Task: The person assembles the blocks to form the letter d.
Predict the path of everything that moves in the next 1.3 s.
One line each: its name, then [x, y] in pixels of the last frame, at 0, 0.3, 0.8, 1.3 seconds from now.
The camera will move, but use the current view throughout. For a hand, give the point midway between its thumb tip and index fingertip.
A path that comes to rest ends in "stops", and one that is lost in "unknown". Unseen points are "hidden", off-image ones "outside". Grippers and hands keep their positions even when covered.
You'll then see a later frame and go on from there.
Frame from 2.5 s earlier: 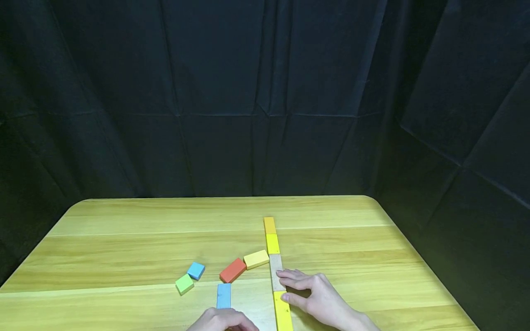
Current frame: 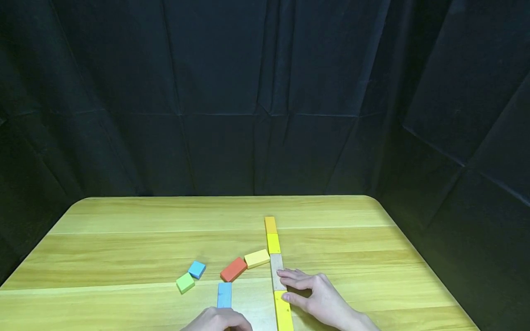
left hand: [260, 329] [250, 315] [221, 283] [205, 275]

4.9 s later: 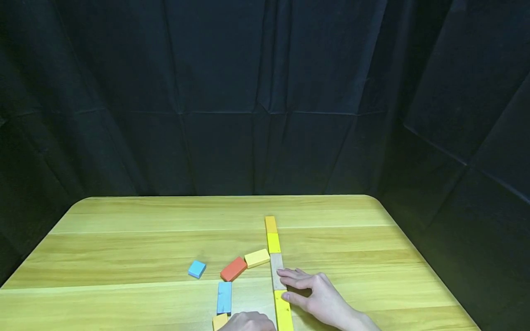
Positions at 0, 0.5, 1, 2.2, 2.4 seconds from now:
left hand: outside outside outside [269, 321] [256, 305]

